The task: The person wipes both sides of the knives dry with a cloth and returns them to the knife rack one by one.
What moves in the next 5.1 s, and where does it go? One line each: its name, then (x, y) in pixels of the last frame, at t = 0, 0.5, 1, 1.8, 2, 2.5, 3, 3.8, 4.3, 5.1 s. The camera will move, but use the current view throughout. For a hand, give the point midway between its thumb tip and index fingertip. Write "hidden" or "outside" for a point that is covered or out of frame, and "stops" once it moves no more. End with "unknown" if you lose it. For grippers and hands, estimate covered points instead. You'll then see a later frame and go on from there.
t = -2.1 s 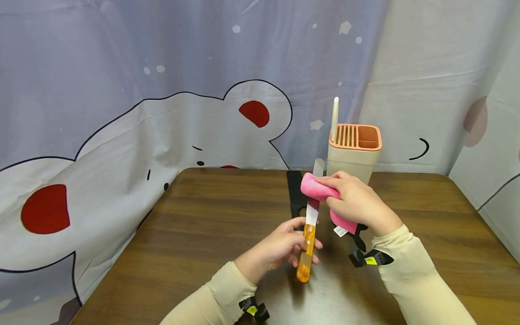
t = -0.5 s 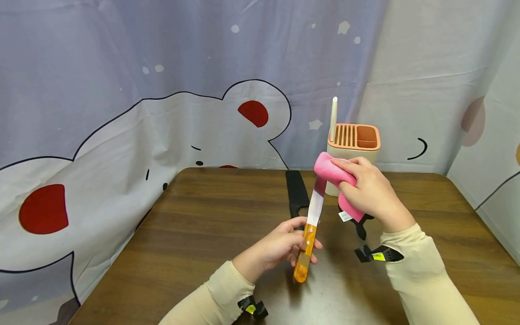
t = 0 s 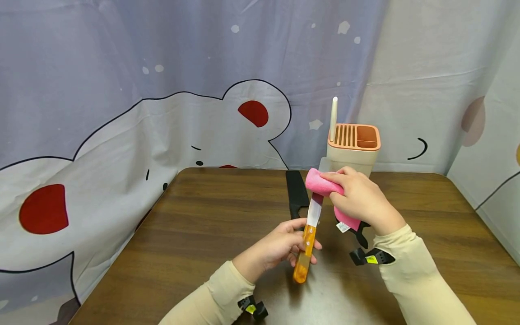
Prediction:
orange-handled knife: (313, 221) (304, 217) (302, 220) (318, 226) (315, 225) (309, 220) (300, 218) (290, 219) (280, 193) (271, 188)
pink cloth: (331, 190) (318, 210) (319, 213) (342, 182) (337, 188) (324, 198) (315, 212) (306, 212) (310, 222) (311, 230)
left hand: (312, 233) (305, 226) (304, 225) (316, 238) (315, 236) (309, 231) (301, 223) (291, 210) (287, 200) (274, 192)
right hand: (325, 182) (311, 203) (310, 204) (337, 174) (331, 179) (318, 194) (308, 204) (299, 204) (295, 215) (297, 221)

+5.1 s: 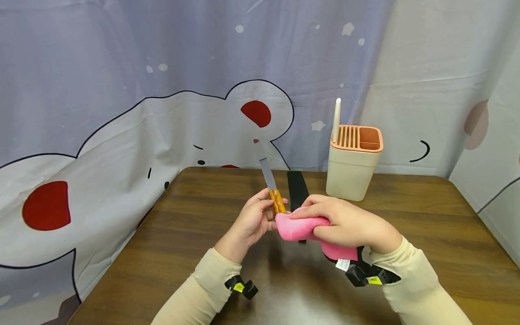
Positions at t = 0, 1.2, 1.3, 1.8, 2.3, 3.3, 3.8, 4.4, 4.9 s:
orange-handled knife: (273, 188) (281, 192) (279, 191) (271, 187) (282, 189) (278, 192) (275, 190) (285, 200) (282, 192)
pink cloth: (313, 230) (309, 222) (309, 225) (308, 237) (313, 202) (306, 224) (308, 239) (312, 201) (308, 216)
left hand: (276, 193) (284, 198) (282, 197) (273, 192) (284, 195) (276, 196) (274, 195) (285, 199) (282, 199)
right hand: (299, 221) (299, 214) (299, 218) (296, 228) (305, 193) (296, 217) (296, 231) (305, 194) (299, 209)

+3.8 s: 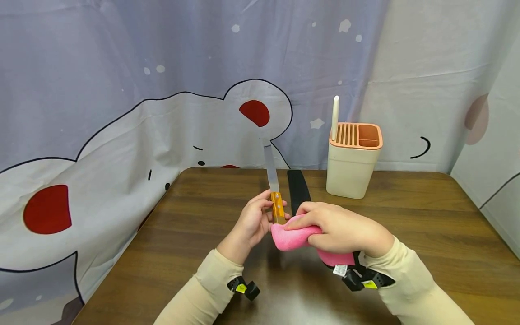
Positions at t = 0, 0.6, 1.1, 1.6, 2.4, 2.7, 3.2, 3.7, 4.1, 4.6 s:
orange-handled knife: (275, 190) (285, 199) (282, 191) (277, 192) (282, 195) (284, 186) (280, 196) (276, 194) (280, 186) (283, 186)
pink cloth: (307, 238) (312, 200) (307, 215) (307, 234) (311, 201) (308, 210) (308, 228) (308, 239) (310, 208) (306, 209)
left hand: (273, 194) (285, 198) (281, 198) (277, 197) (284, 200) (286, 201) (278, 201) (276, 199) (283, 200) (286, 202)
right hand: (295, 230) (304, 193) (298, 209) (295, 226) (304, 194) (299, 201) (296, 221) (295, 230) (301, 199) (297, 200)

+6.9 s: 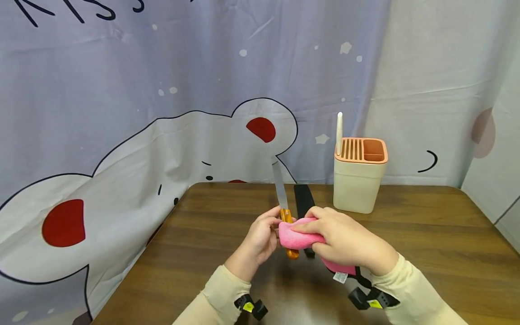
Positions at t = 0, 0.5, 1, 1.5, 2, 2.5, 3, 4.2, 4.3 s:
orange-handled knife: (284, 207) (283, 205) (285, 202) (279, 203) (273, 202) (275, 203) (284, 204) (291, 191) (291, 187)
pink cloth: (313, 241) (320, 247) (312, 227) (308, 241) (332, 251) (395, 250) stops
left hand: (283, 212) (286, 212) (286, 211) (281, 209) (279, 209) (279, 212) (285, 214) (276, 188) (277, 181)
right hand: (301, 234) (305, 238) (301, 219) (297, 233) (321, 243) (383, 242) (381, 243) (362, 164) (363, 164)

